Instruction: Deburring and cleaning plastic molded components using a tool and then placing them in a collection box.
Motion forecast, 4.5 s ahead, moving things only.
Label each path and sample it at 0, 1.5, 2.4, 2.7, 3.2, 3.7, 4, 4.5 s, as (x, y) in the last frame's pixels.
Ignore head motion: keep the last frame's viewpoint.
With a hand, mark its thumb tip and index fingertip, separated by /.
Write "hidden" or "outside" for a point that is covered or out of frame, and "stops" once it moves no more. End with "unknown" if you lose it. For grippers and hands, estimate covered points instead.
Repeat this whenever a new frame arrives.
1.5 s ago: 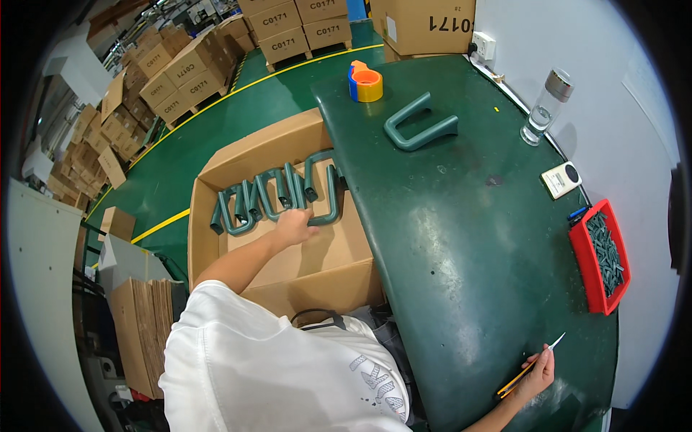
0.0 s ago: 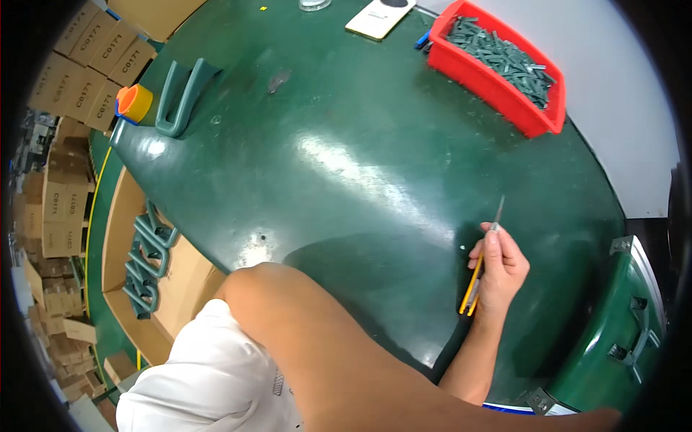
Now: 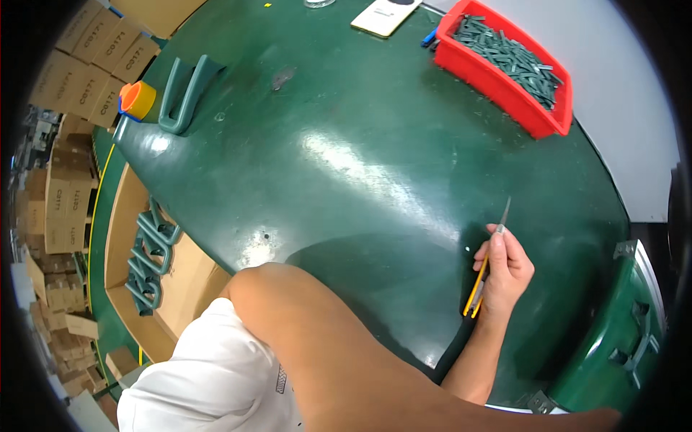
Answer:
yellow utility knife: (484, 269) (477, 274) (605, 327) (612, 376) (627, 296) (520, 230) (529, 207) (472, 247)
green U-shaped plastic handle: (633, 335) (633, 335) (633, 335) (634, 330) (528, 276) (517, 86) (559, 126) (484, 18)
right hand: (492, 232)/(484, 226) (486, 234)/(479, 227) (594, 330)/(612, 316) (603, 350)/(620, 336) (631, 307)/(609, 211) (514, 180)/(529, 150) (514, 163)/(509, 160) (481, 223)/(470, 219)

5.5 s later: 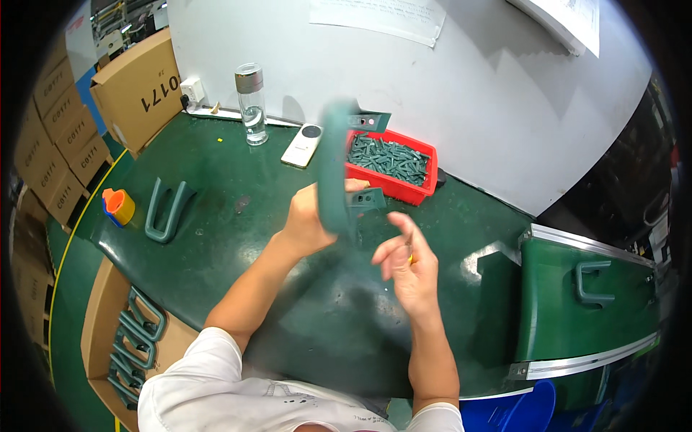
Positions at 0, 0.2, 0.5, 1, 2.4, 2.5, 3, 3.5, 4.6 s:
yellow utility knife: (411, 259) (419, 244) (408, 248) (408, 250) (413, 262) (414, 262) (405, 274) (399, 281) (449, 240)
green U-shaped plastic handle: (346, 167) (355, 150) (368, 150) (378, 154) (316, 159) (321, 162) (335, 165) (330, 161) (365, 184)
left hand: (355, 210)/(360, 189) (359, 222)/(361, 200) (363, 228)/(365, 209) (364, 234)/(362, 217) (360, 250)/(360, 212) (362, 254)/(363, 217) (364, 253)/(369, 224) (361, 245)/(364, 212) (367, 279)/(378, 243)
right hand: (397, 240)/(392, 221) (406, 239)/(410, 228) (393, 244)/(402, 239) (396, 241)/(404, 241) (393, 252)/(395, 252) (396, 250)/(397, 250) (403, 251)/(394, 274) (377, 272)/(382, 282) (442, 227)/(445, 222)

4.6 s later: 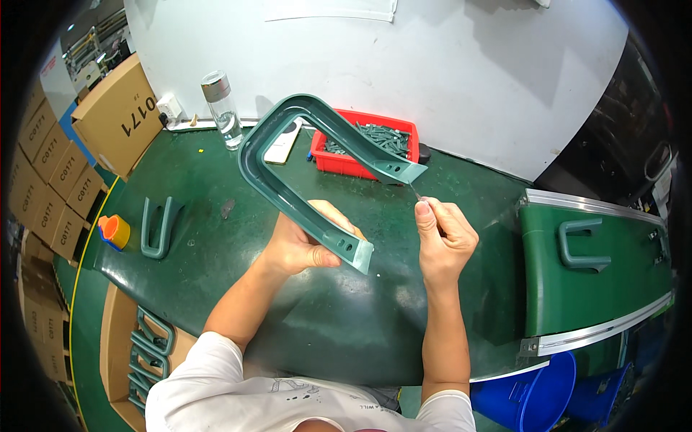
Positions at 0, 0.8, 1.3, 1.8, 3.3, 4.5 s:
yellow utility knife: (429, 216) (442, 244) (439, 249) hidden (424, 247) (459, 236)
green U-shaped plastic handle: (311, 171) (325, 183) (323, 182) (323, 182) (145, 300) (188, 361)
left hand: (338, 268)/(348, 229) (332, 291)/(351, 249) (328, 289)/(348, 250) (329, 288)/(348, 249) (189, 315)/(180, 320) (179, 325)/(182, 317)
right hand: (419, 204)/(423, 198) (459, 198)/(433, 224) (450, 206)/(426, 238) unknown

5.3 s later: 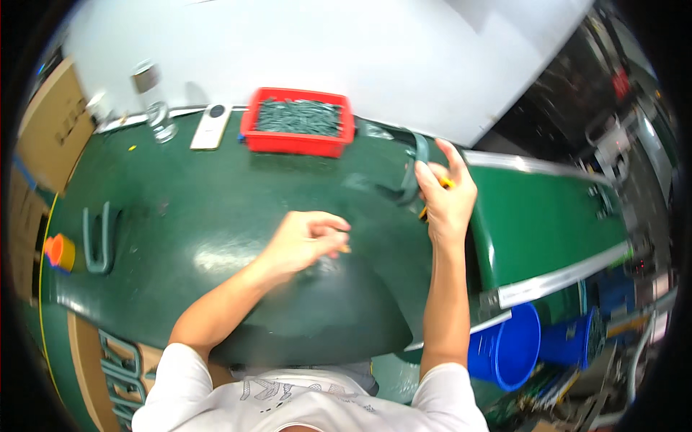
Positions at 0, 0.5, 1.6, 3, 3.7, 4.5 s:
yellow utility knife: (438, 192) (341, 208) (333, 228) (340, 202) (334, 214) (338, 224)
green U-shaped plastic handle: (400, 165) (258, 167) (192, 145) (202, 119) (212, 120) (228, 124)
left hand: (340, 231)/(344, 223) (253, 164)/(249, 166) (240, 160)/(227, 156) (271, 195)/(262, 163) (269, 203)/(266, 167) (282, 207)/(284, 183)
right hand: (419, 166)/(433, 147) (314, 191)/(322, 167) (339, 197)/(328, 208) (323, 195)/(319, 198) (311, 210)/(313, 212) (332, 193)/(323, 223)

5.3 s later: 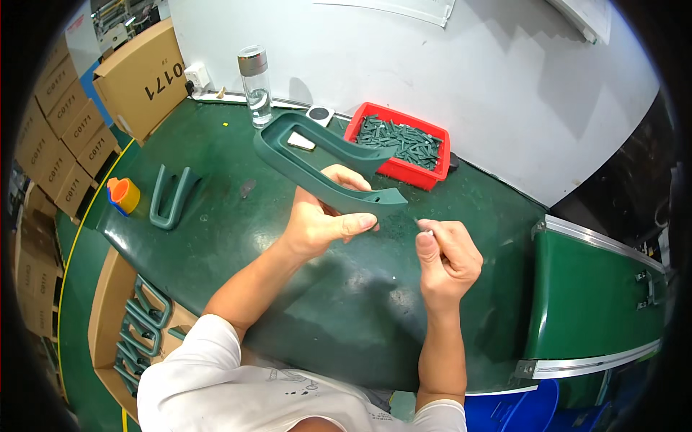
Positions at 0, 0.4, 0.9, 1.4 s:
yellow utility knife: (432, 240) (431, 240) (429, 239) (445, 224)
green U-shaped plastic handle: (322, 160) (330, 164) (329, 166) (343, 173)
left hand: (371, 219)/(363, 190) (372, 229)/(368, 196) (374, 232)/(369, 196) (371, 273)/(381, 238)
right hand: (412, 233)/(420, 223) (416, 227)/(422, 219) (416, 225)/(421, 219) (438, 213)/(438, 212)

